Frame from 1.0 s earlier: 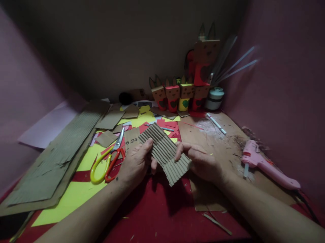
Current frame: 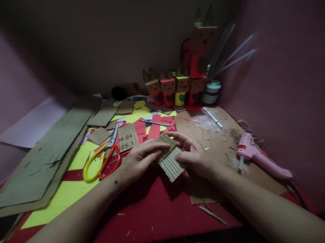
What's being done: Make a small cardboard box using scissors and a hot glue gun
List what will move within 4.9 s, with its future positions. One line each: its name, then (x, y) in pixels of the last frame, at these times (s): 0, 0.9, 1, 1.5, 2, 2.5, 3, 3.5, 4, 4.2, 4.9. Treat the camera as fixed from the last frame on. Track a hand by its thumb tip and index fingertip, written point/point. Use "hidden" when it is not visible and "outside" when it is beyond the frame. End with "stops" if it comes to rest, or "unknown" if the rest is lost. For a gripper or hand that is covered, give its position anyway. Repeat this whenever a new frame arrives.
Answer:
small folded corrugated cardboard piece: (170, 155) (173, 165) (173, 165) (173, 166) (170, 167) (169, 172) (168, 174) (164, 175) (168, 162) (169, 160) (164, 151)
left hand: (162, 151)/(170, 146) (164, 156)/(166, 138) (164, 157)/(166, 138) (164, 153)/(166, 142) (162, 152)/(162, 153) (163, 155)/(165, 157) (167, 154)/(166, 159) (168, 155)/(162, 163) (168, 157)/(165, 153) (169, 156)/(166, 151) (163, 148)/(160, 146)
right hand: (176, 161)/(165, 135) (172, 139)/(167, 140) (171, 140)/(168, 141) (171, 145)/(173, 143) (169, 145)/(177, 154) (169, 151)/(174, 156) (169, 155)/(173, 160) (168, 159)/(174, 163) (168, 154)/(173, 158) (170, 156)/(169, 154) (172, 148)/(164, 150)

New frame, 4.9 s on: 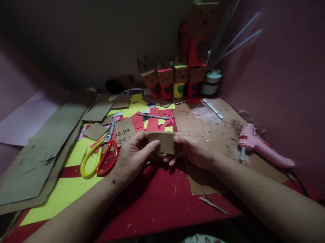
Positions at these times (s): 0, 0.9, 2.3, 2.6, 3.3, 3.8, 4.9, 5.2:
small folded corrugated cardboard piece: (162, 144) (164, 153) (162, 140) (162, 143) (158, 148) (155, 169) (159, 144) (161, 141)
left hand: (161, 141)/(158, 140) (165, 146)/(158, 158) (161, 143)/(161, 142) (162, 150)/(162, 143) (159, 150)/(154, 153) (156, 159)/(149, 168) (156, 167)/(163, 153) (165, 146)/(161, 155)
right hand: (170, 141)/(162, 144) (164, 148)/(166, 154) (178, 152)/(161, 132) (174, 147)/(164, 129) (172, 149)/(166, 129) (166, 162)/(165, 151) (172, 147)/(174, 129) (168, 146)/(172, 129)

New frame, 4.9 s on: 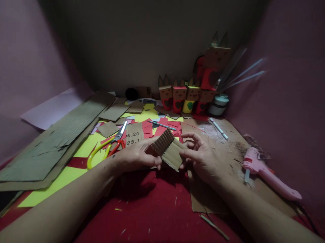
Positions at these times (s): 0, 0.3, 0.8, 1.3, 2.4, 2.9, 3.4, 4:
small folded corrugated cardboard piece: (168, 149) (170, 147) (169, 152) (170, 147) (176, 142) (174, 143) (174, 140) (175, 144)
scissors with red and yellow handles: (115, 142) (115, 142) (115, 142) (115, 142) (116, 144) (130, 154) (150, 168) (153, 168)
left hand: (164, 169)/(172, 158) (174, 152)/(168, 160) (175, 153)/(176, 158) (171, 147)/(175, 153) (114, 153)/(110, 151) unknown
right hand: (179, 154)/(182, 138) (177, 153)/(181, 138) (175, 151)/(171, 153) (177, 147)/(175, 143) (180, 143)/(181, 144) (181, 146)/(180, 145) (180, 145)/(179, 144) (181, 144)/(179, 147)

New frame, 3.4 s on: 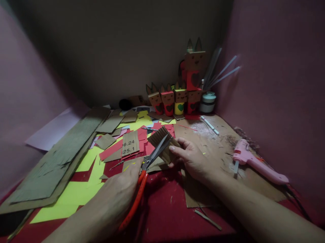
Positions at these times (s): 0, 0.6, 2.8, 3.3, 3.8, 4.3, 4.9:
small folded corrugated cardboard piece: (164, 144) (163, 147) (167, 144) (166, 144) (163, 148) (163, 151) (165, 160)
scissors with red and yellow handles: (143, 173) (147, 173) (96, 157) stops
left hand: (143, 184)/(148, 166) (144, 181)/(150, 170) (99, 158)/(91, 164) (137, 155)/(135, 149) (163, 150)/(161, 155) (162, 153)/(163, 150) (156, 156)/(163, 155)
right hand: (168, 148)/(169, 146) (168, 147)/(168, 150) (170, 144)/(170, 144) (170, 147)/(174, 137) (167, 152)/(165, 142) (166, 152)/(161, 146) (168, 153)/(162, 146)

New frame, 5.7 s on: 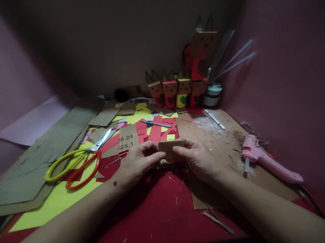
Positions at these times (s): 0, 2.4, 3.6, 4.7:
small folded corrugated cardboard piece: (171, 151) (179, 147) stops
right hand: (170, 151)/(168, 146) (176, 143)/(174, 140) (175, 146)/(172, 143) (176, 148)/(172, 145)

